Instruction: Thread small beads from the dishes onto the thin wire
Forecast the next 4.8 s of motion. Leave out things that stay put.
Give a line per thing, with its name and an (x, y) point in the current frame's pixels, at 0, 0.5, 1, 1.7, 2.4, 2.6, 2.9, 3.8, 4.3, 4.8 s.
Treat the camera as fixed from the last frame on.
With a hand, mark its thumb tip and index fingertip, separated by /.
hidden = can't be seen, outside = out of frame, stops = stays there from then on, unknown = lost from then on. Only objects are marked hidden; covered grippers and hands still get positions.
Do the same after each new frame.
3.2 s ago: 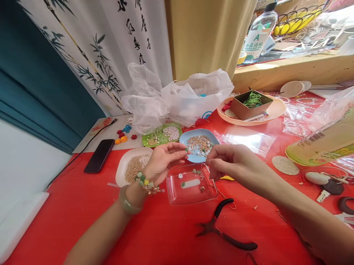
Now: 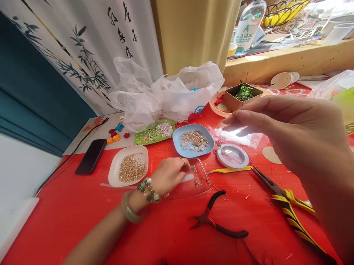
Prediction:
thin beading wire: (221, 125) (217, 129) (212, 136) (197, 153) (196, 160) (195, 160) (194, 160) (201, 145) (198, 148) (192, 159)
left hand: (183, 172)/(190, 173) (187, 169)/(191, 170) (198, 172)/(197, 174) (184, 150)/(183, 148) (181, 147)/(182, 144) (182, 147)/(182, 145) (182, 147)/(182, 145) (199, 185)/(201, 187) (186, 152)/(187, 150) (178, 145)/(178, 142)
right hand: (235, 113)/(231, 119) (230, 117)/(229, 123) (219, 125)/(220, 129) (201, 150)/(203, 159) (201, 161)/(205, 169) (202, 161)/(205, 169) (200, 160)/(202, 167) (202, 141)/(205, 148) (199, 146)/(205, 154) (194, 161)/(200, 167)

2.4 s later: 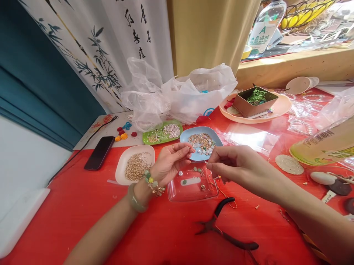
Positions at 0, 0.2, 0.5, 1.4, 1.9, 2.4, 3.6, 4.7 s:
thin beading wire: (206, 165) (205, 165) (204, 164) (213, 149) (210, 152) (202, 163) stops
left hand: (190, 150)/(191, 147) (191, 150)/(191, 148) (192, 150)/(191, 148) (206, 190)/(208, 192) (196, 156)/(196, 153) (188, 147)/(188, 145) (188, 148)/(185, 145) (195, 156)/(192, 148)
right hand: (212, 166)/(215, 175) (212, 166)/(216, 175) (210, 165)/(212, 172) (214, 146)/(217, 153) (212, 151)/(217, 160) (205, 165)/(210, 172) (204, 164)/(207, 173) (202, 161)/(205, 168)

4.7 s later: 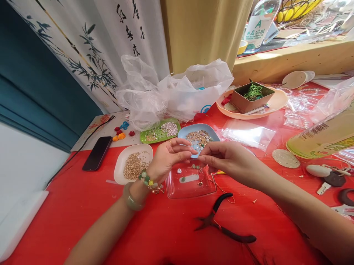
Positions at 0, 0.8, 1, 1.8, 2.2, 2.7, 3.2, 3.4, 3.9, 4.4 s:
left hand: (192, 153)/(189, 145) (192, 173)/(193, 175) (193, 162)/(196, 163) (183, 144)/(183, 142) (185, 145)/(184, 143) (195, 154)/(193, 153) (195, 154)/(193, 155) (190, 154)/(196, 150) (199, 170)/(198, 172) (203, 165)/(201, 163)
right hand: (199, 158)/(203, 165) (203, 151)/(204, 158) (202, 152)/(204, 159) (199, 161)/(204, 169) (199, 162)/(204, 171) (198, 162)/(203, 169) (197, 162)/(196, 171) (198, 159)/(198, 165) (201, 156)/(201, 162) (204, 160)/(199, 163)

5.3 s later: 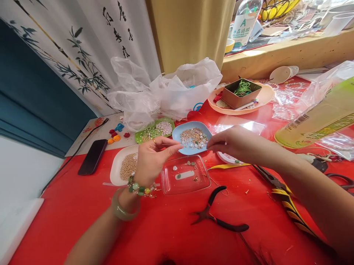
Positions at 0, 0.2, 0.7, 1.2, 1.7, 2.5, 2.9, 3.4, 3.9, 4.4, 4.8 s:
thin beading wire: (195, 148) (195, 150) (205, 145) (198, 155) (196, 156) (191, 155) (189, 155) (190, 155) (189, 155) (189, 155) (188, 157)
left hand: (182, 146)/(179, 145) (187, 150)/(185, 150) (183, 170)/(186, 173) (191, 170)/(192, 171) (191, 170)/(192, 170) (181, 147)/(180, 146) (183, 149)/(182, 148) (183, 149)/(182, 147) (184, 150)/(182, 148) (186, 150)/(183, 148) (187, 152)/(185, 151)
right hand: (212, 146)/(207, 151) (203, 151)/(199, 148) (215, 143)/(209, 143) (205, 151)/(206, 155) (200, 153)/(205, 156) (199, 154)/(200, 159) (198, 155)/(199, 160) (200, 156)/(201, 160) (199, 156)/(200, 160) (199, 156)/(199, 158) (192, 157)/(194, 159)

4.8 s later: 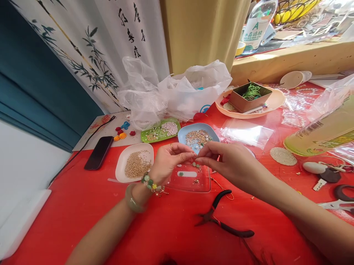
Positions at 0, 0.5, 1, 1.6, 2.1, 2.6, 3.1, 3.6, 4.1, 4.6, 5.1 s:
thin beading wire: (195, 159) (225, 146) (230, 140) (215, 121) (196, 122) (200, 127) (208, 131) (236, 167) (250, 150) (263, 115) (259, 118)
left hand: (194, 153)/(192, 153) (224, 142)/(224, 140) (233, 131)/(234, 133) (191, 105)/(193, 104) (147, 97)/(146, 100) (163, 110)/(161, 110) (203, 134)/(201, 135) (236, 165)/(235, 166) (236, 164)/(239, 165) (209, 156)/(209, 157) (208, 158)/(208, 159)
right hand: (199, 158)/(201, 161) (231, 146)/(221, 148) (240, 144)/(226, 146) (248, 138)/(237, 141) (238, 133)/(235, 137) (237, 142)/(234, 146) (228, 139)/(214, 127) (238, 168)/(235, 178) (261, 127)/(258, 142) (280, 102)/(269, 111) (274, 107)/(265, 116)

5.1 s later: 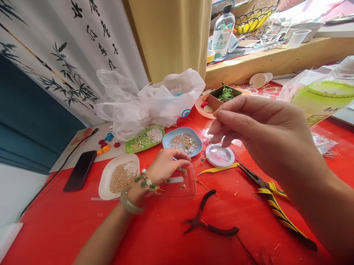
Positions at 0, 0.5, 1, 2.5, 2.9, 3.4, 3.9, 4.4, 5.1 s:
thin beading wire: (212, 124) (208, 130) (208, 134) (198, 142) (198, 142) (195, 141) (196, 139) stops
left hand: (189, 162)/(191, 162) (183, 159)/(185, 157) (176, 151)/(179, 150) (178, 167)/(183, 168) (179, 170)/(177, 173) (176, 164)/(180, 165) (175, 162)/(176, 164) (172, 150)/(176, 149) (181, 150)/(183, 152)
right hand: (220, 114)/(216, 122) (215, 118)/(213, 127) (212, 123)/(210, 129) (199, 132)/(199, 137) (200, 131)/(199, 137) (197, 134)/(195, 138) (199, 132)/(197, 135) (199, 132)/(198, 138) (199, 133)/(198, 138)

